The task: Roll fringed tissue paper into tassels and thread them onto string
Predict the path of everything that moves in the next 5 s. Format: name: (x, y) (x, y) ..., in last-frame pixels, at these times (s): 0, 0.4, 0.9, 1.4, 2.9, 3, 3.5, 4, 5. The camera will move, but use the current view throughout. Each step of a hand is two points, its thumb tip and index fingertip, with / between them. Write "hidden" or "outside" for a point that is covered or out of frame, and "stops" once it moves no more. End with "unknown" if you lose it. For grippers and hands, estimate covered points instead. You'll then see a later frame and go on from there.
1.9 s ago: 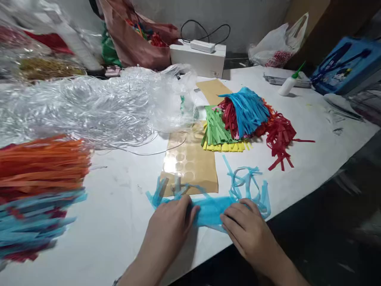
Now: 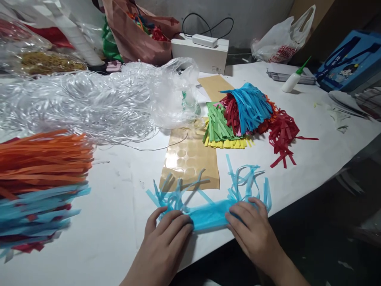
blue fringed tissue paper: (210, 215) (208, 210) (207, 209) (208, 218) (210, 223) (210, 224) (206, 227) (202, 227) (207, 226)
left hand: (187, 227)/(195, 229) (185, 208)/(182, 218) (186, 204)/(183, 213) (195, 221)/(203, 223) (184, 232)/(187, 236) (185, 233)/(187, 237) (182, 229)/(183, 236) (186, 232)/(197, 237) (187, 225)/(192, 233)
right hand: (233, 220)/(225, 218) (229, 198)/(232, 207) (229, 211)/(220, 214) (220, 221)/(214, 215) (289, 201)/(282, 202) (261, 215)/(254, 210) (231, 216)/(230, 225) (214, 232)/(208, 232) (228, 217)/(226, 224)

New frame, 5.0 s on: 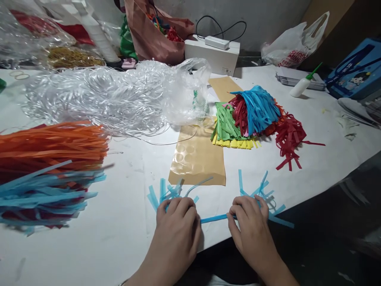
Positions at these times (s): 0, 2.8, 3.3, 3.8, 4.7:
blue fringed tissue paper: (213, 218) hidden hidden hidden (231, 243)
left hand: (195, 216)/(198, 224) (189, 109)/(187, 104) (187, 106)/(185, 101) (216, 188)/(216, 182) (217, 246)/(213, 243)

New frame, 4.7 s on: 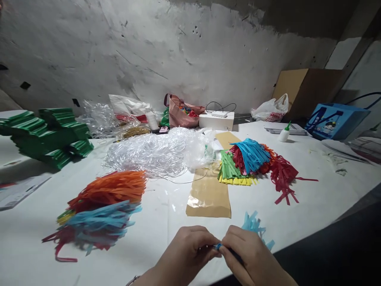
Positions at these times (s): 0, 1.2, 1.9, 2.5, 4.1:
blue fringed tissue paper: (232, 246) (236, 246) (233, 255) (231, 262) (231, 259)
left hand: (223, 248)/(221, 253) (211, 257)/(221, 256) (210, 264)/(218, 263) (213, 261)/(217, 265) (206, 254)/(216, 256)
right hand: (225, 247)/(223, 260) (223, 257)/(219, 265) (223, 255)/(218, 262) (222, 259)/(219, 261) (220, 261)/(215, 256)

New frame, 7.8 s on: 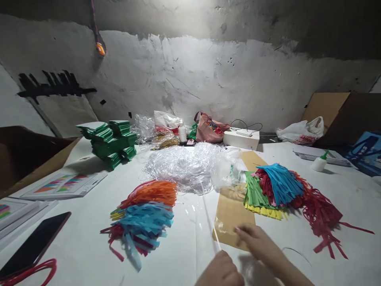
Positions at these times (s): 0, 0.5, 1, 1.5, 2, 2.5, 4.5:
white string: (214, 231) (212, 211) (216, 205) (219, 201) (225, 205) (211, 192) (254, 202)
left hand: (242, 283)/(240, 284) (198, 189)/(204, 175) (198, 179)/(198, 171) (197, 179)/(198, 171) (197, 180)/(198, 171) (197, 180)/(198, 172) (191, 173)/(190, 167)
right hand: (250, 231)/(251, 242) (217, 218)/(215, 223) unknown

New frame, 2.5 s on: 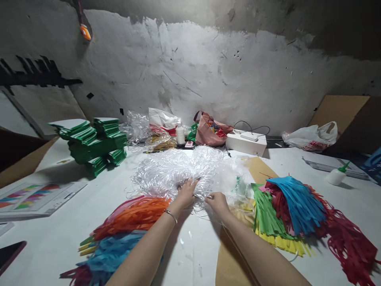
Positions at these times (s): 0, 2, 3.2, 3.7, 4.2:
white string: (213, 211) (279, 244) hidden (201, 228) (237, 263)
left hand: (197, 194)/(198, 183) (190, 185)/(189, 177) (190, 185)/(188, 178) (189, 186)/(188, 178) (194, 184)/(192, 176)
right hand: (203, 197)/(205, 195) (271, 235)/(266, 230) unknown

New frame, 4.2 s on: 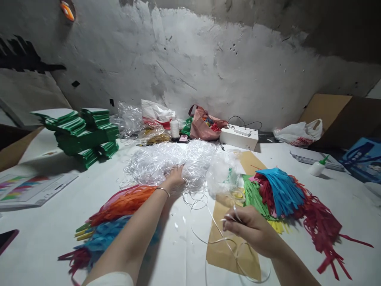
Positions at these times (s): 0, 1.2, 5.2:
white string: (223, 234) (258, 264) hidden
bunch of multicolored tissue tassels: (116, 222) (116, 222) (131, 227)
left hand: (187, 175)/(186, 168) outside/(170, 284) (162, 206)/(158, 206)
right hand: (226, 227)/(240, 240) (317, 225)/(330, 245) unknown

